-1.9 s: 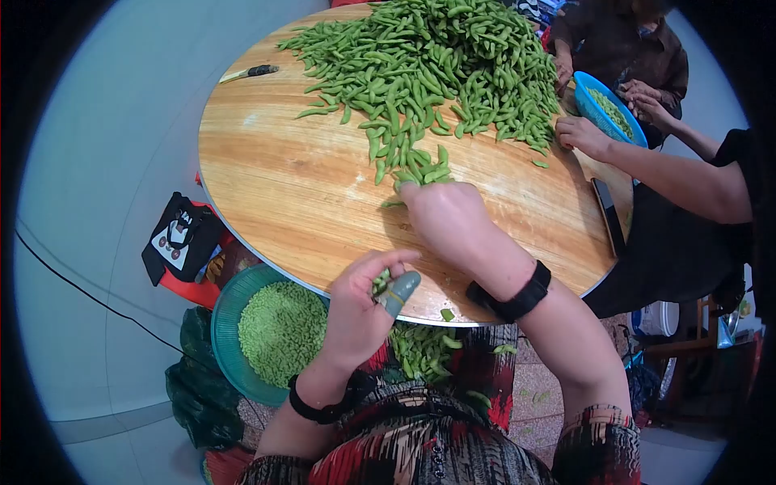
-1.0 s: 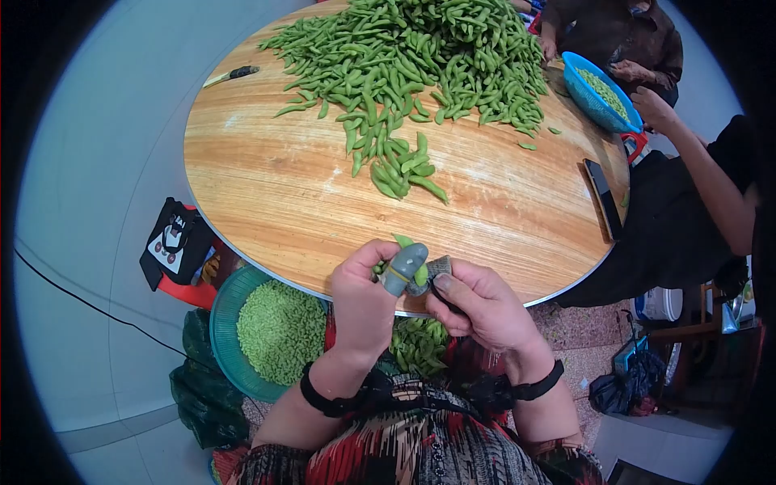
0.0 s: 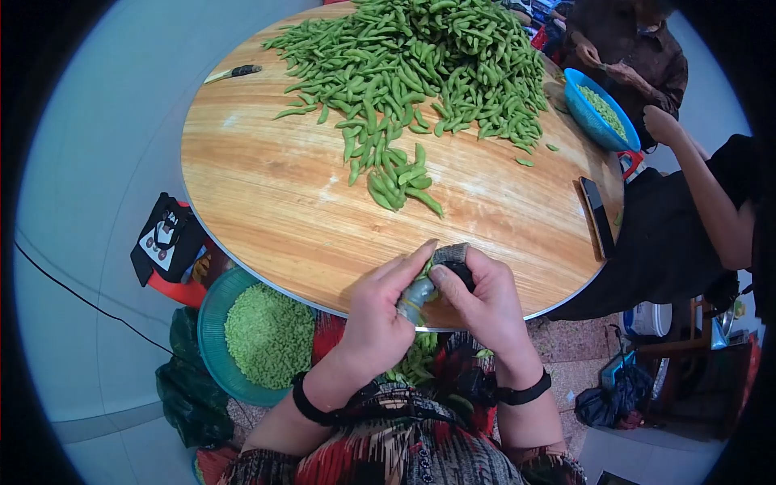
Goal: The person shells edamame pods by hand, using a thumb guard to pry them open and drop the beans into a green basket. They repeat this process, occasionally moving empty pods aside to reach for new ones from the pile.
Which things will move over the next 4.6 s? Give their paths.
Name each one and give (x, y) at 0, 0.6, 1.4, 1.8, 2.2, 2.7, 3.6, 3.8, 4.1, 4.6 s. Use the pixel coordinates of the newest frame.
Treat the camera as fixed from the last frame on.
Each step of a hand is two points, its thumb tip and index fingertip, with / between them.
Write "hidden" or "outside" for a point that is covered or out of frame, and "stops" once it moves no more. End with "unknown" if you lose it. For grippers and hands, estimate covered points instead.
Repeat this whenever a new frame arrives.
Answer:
green edamame pod: (427, 267) (433, 290) hidden hidden hidden hidden hidden hidden hidden hidden
green edamame pod: (426, 200) (426, 200) (419, 228) (425, 272) (427, 274) (428, 286) (398, 241) (398, 243) (390, 250) hidden
left hand: (418, 290)/(433, 238) (411, 293)/(431, 270) (265, 312)/(265, 297) (417, 289)/(425, 265) (422, 276)/(424, 267) (423, 276)/(431, 282) (403, 242)/(408, 215) (387, 231)/(405, 211) (376, 235)/(386, 226) (388, 266)/(405, 263)
right hand: (436, 272)/(436, 272) (445, 266)/(450, 273) (441, 236)/(454, 224) (456, 268)/(449, 282) (448, 293)/(440, 314) (447, 292)/(437, 307) (417, 270)/(422, 269) (417, 253)/(425, 250) (415, 241)/(423, 243) (415, 265)/(433, 253)

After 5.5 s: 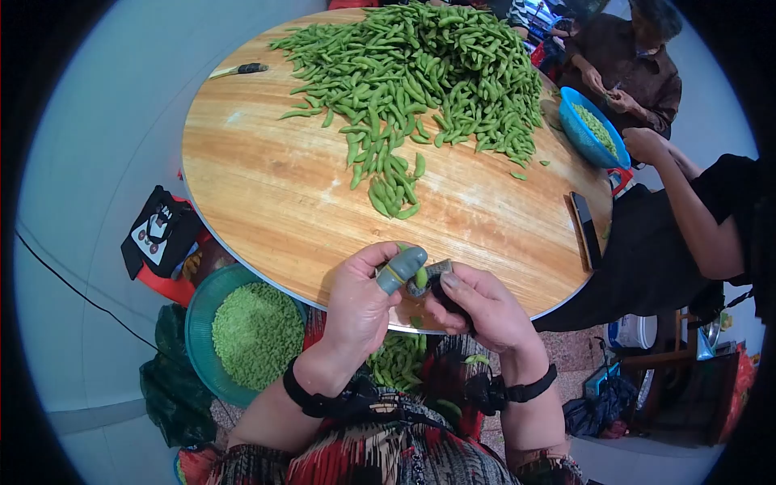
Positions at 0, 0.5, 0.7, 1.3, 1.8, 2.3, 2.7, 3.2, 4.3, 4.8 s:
green edamame pod: (420, 273) (420, 293) (421, 272) (420, 281) hidden hidden hidden hidden hidden hidden
green edamame pod: (409, 211) (409, 211) (409, 211) (409, 211) (409, 223) (422, 285) (420, 287) (409, 269) hidden hidden
green edamame pod: hidden hidden hidden hidden hidden (408, 189) (408, 189) (408, 189) (412, 278) (413, 260)
left hand: (414, 264)/(417, 255) (424, 287)/(424, 280) (425, 289)/(425, 269) (403, 276)/(426, 249) (418, 292)/(425, 290) (413, 279)/(413, 263) (412, 277)/(408, 269) (424, 290)/(421, 275) (409, 269)/(411, 272) (417, 273)/(415, 257)
right hand: (440, 281)/(437, 306) (430, 291)/(422, 307) (436, 282)/(427, 297) (433, 257)/(428, 269) (423, 229)/(431, 217) (433, 283)/(430, 303) (439, 293)/(429, 314) (433, 285)/(426, 295) (436, 289)/(427, 308) (426, 279)/(421, 287)

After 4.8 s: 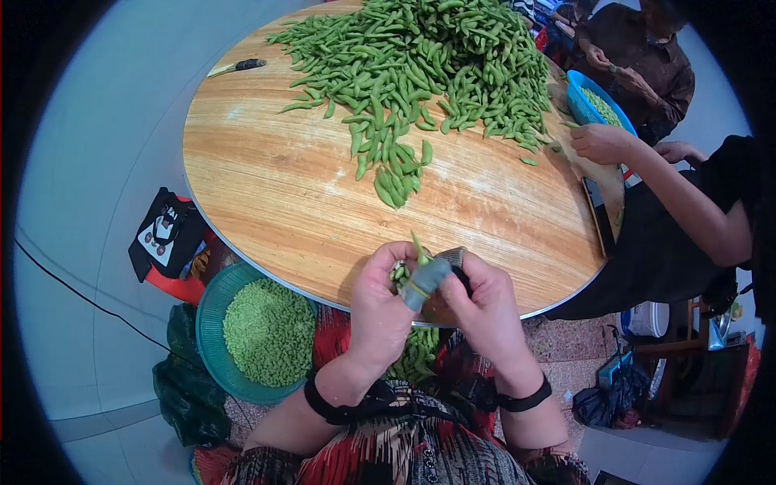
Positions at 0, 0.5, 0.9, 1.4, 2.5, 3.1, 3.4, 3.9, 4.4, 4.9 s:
green edamame pod: (421, 252) (424, 297) (427, 333) hidden hidden hidden hidden hidden hidden hidden
bunch of edamame pods: (378, 142) (378, 142) (378, 142) (378, 142) (407, 192) (399, 197) stops
green edamame pod: hidden hidden hidden hidden hidden (438, 223) (440, 267) (420, 282) (416, 316) hidden
left hand: (426, 265)/(424, 248) (412, 280)/(417, 254) (281, 311)/(281, 294) (226, 267)/(226, 228) (420, 179)/(413, 140) (428, 308)/(426, 280) (425, 269)/(435, 257) (411, 273)/(412, 273) (411, 304)/(409, 299) (368, 313)/(389, 280)
right hand: (436, 272)/(431, 280) (438, 248)/(440, 253) (431, 296)/(434, 297) (435, 250)/(438, 242) (454, 195)/(462, 189) (452, 230)/(459, 225) (446, 277)/(439, 282) (439, 291)/(432, 312) (428, 309)/(419, 327) (415, 276)/(419, 277)

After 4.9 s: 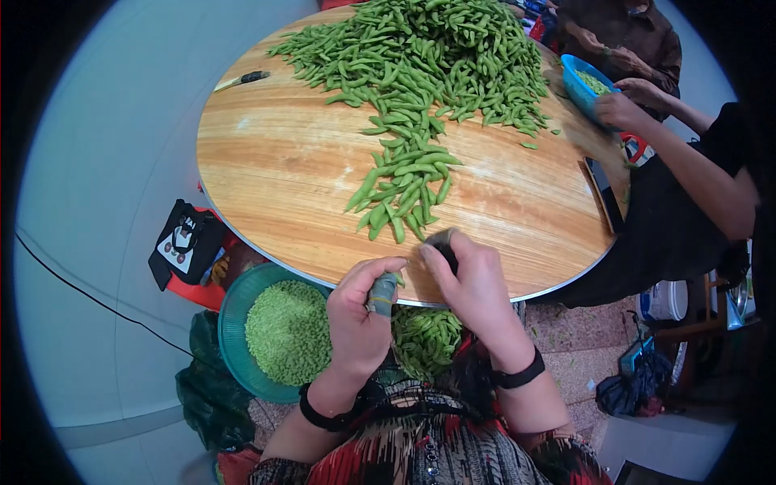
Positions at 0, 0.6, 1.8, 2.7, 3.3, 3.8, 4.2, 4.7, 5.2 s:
green edamame pod: (415, 227) (425, 274) (439, 276) hidden hidden hidden hidden hidden hidden
green edamame pod: hidden hidden hidden (460, 261) (442, 276) (446, 281) (449, 329) (449, 303) (435, 293)
left hand: (380, 296)/(397, 263) (415, 282)/(418, 261) (430, 300)/(432, 276) (444, 296)/(447, 258) (436, 282)/(435, 273) (440, 285)/(439, 284) (454, 324)/(444, 318) (442, 307)/(438, 287) (418, 292)/(423, 280)
right hand: (422, 257)/(426, 259) (458, 255)/(452, 261) (447, 282)/(445, 295) (472, 251)/(470, 256) (457, 299)/(457, 320) (455, 302)/(460, 320) (459, 311)/(457, 328) (460, 297)/(455, 311) (439, 301)/(458, 308)

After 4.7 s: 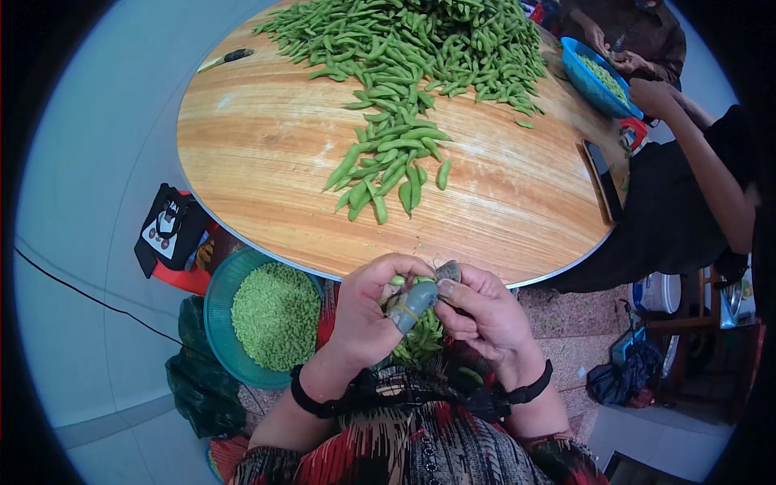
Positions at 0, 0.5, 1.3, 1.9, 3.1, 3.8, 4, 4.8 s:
green edamame pod: (434, 291) (418, 279) hidden hidden hidden hidden hidden hidden
green edamame pod: (444, 173) (444, 173) (424, 246) (425, 260) (418, 268) hidden hidden hidden
green edamame pod: hidden hidden hidden hidden (421, 175) (421, 175) (423, 189) (432, 275)
left hand: (426, 295)/(422, 274) (401, 278)/(406, 265) (413, 243)/(428, 236) (429, 271)/(437, 258) (409, 287)/(425, 227) (374, 248)/(374, 241) (384, 245)/(391, 234) (416, 267)/(413, 253)
right hand: (446, 285)/(441, 300) (423, 289)/(444, 297) (449, 269)/(448, 294) (438, 272)/(435, 292) (421, 242)/(413, 230) (432, 187)/(438, 175) (425, 181)/(442, 172) (449, 278)/(446, 301)

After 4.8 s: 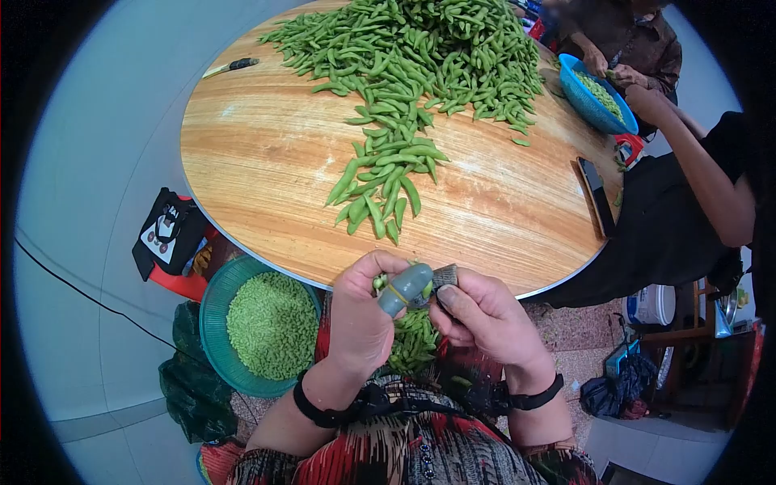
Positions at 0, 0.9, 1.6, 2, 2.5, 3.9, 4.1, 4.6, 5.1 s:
green edamame pod: (400, 212) (400, 212) (400, 212) (400, 212) (400, 212) (405, 270) (395, 272) hidden hidden
long green edamame pod: hidden hidden hidden (374, 217) (374, 217) (374, 217) (374, 217) (387, 216) (405, 237)
left hand: (412, 280)/(410, 267) (379, 285)/(382, 267) (386, 290)/(393, 273) (415, 298)/(407, 284) (371, 277)/(377, 248) (407, 291)/(400, 270) (380, 292)/(385, 265) (242, 313)/(237, 292) (384, 240)/(375, 214)
right hand: (444, 291)/(440, 313) (416, 264)/(428, 265) (436, 260)/(439, 252) (419, 293)/(433, 291) (420, 275)/(420, 260) (422, 280)/(419, 298) (418, 269)/(415, 288) (408, 235)/(425, 239) (420, 270)/(441, 252)

